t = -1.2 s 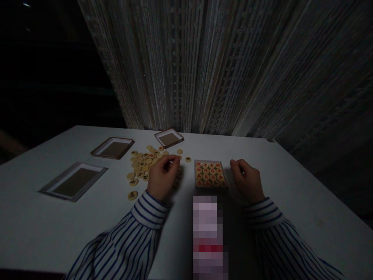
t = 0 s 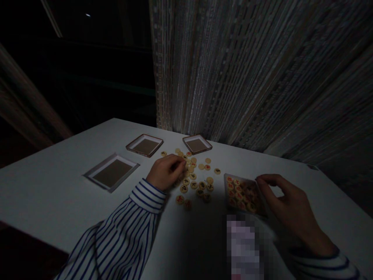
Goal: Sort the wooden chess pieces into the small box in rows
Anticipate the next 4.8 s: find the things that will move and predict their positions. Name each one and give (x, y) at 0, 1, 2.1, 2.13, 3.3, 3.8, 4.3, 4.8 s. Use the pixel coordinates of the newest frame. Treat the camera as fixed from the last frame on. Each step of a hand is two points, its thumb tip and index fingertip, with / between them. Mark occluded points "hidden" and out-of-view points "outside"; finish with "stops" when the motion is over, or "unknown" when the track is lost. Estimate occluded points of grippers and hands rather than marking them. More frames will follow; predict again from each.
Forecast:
round wooden chess piece with dark character: hidden hidden (197, 178) (197, 178) (210, 173) (222, 173) (236, 176) (236, 186)
left hand: (184, 163)/(185, 164) (193, 189)/(196, 181) (196, 182)/(199, 174) (197, 181)/(199, 174) (205, 176)/(206, 171) (219, 169)/(217, 168) (233, 175)/(229, 173) (238, 185)/(233, 183)
right hand: (259, 183)/(256, 182) (209, 184)/(207, 186) (211, 183)/(211, 188) (211, 183)/(211, 187) (216, 179)/(214, 176) (229, 176)/(223, 173) (245, 177)/(237, 175) (241, 186)/(235, 184)

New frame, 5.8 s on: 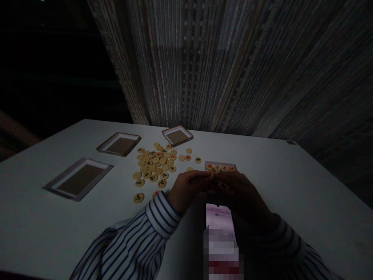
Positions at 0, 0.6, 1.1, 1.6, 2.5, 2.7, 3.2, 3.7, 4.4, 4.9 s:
left hand: (217, 180)/(212, 177) (210, 176)/(209, 178) (206, 179)/(207, 180) (206, 180)/(207, 180) (207, 181)/(208, 181) (207, 181)/(209, 181) (208, 181)/(209, 181) (207, 181)/(209, 181) (203, 175)/(203, 177) (201, 170)/(200, 171)
right hand: (217, 186)/(211, 178) (218, 185)/(214, 176) (222, 187)/(221, 179) (222, 189)/(220, 187) (223, 192)/(219, 187) (223, 192)/(219, 188) (223, 192)/(219, 188) (222, 192)/(218, 188) (243, 172)/(239, 172) (248, 170)/(243, 168)

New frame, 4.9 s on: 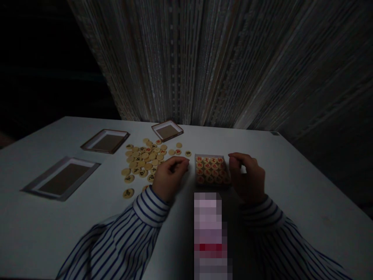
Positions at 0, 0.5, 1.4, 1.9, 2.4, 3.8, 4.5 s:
left hand: (189, 162)/(188, 164) (171, 142)/(169, 143) (155, 169)/(153, 167) (156, 170)/(154, 167) (156, 169)/(152, 170) (174, 165)/(170, 160) (184, 169)/(179, 167)
right hand: (232, 160)/(228, 158) (229, 161)/(225, 159) (200, 171)/(200, 179) (201, 170)/(200, 177) (202, 171)/(200, 172) (206, 171)/(203, 170) (206, 173)/(203, 170)

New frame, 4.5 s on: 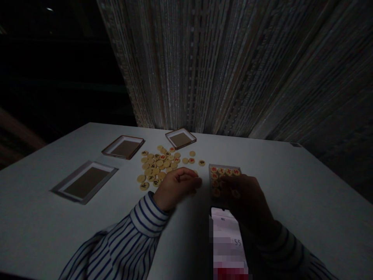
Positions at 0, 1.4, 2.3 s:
left hand: (203, 181)/(196, 178) (210, 184)/(207, 183) (212, 187)/(208, 185)
right hand: (225, 186)/(221, 182) (215, 194)/(212, 184) (216, 192)/(214, 188)

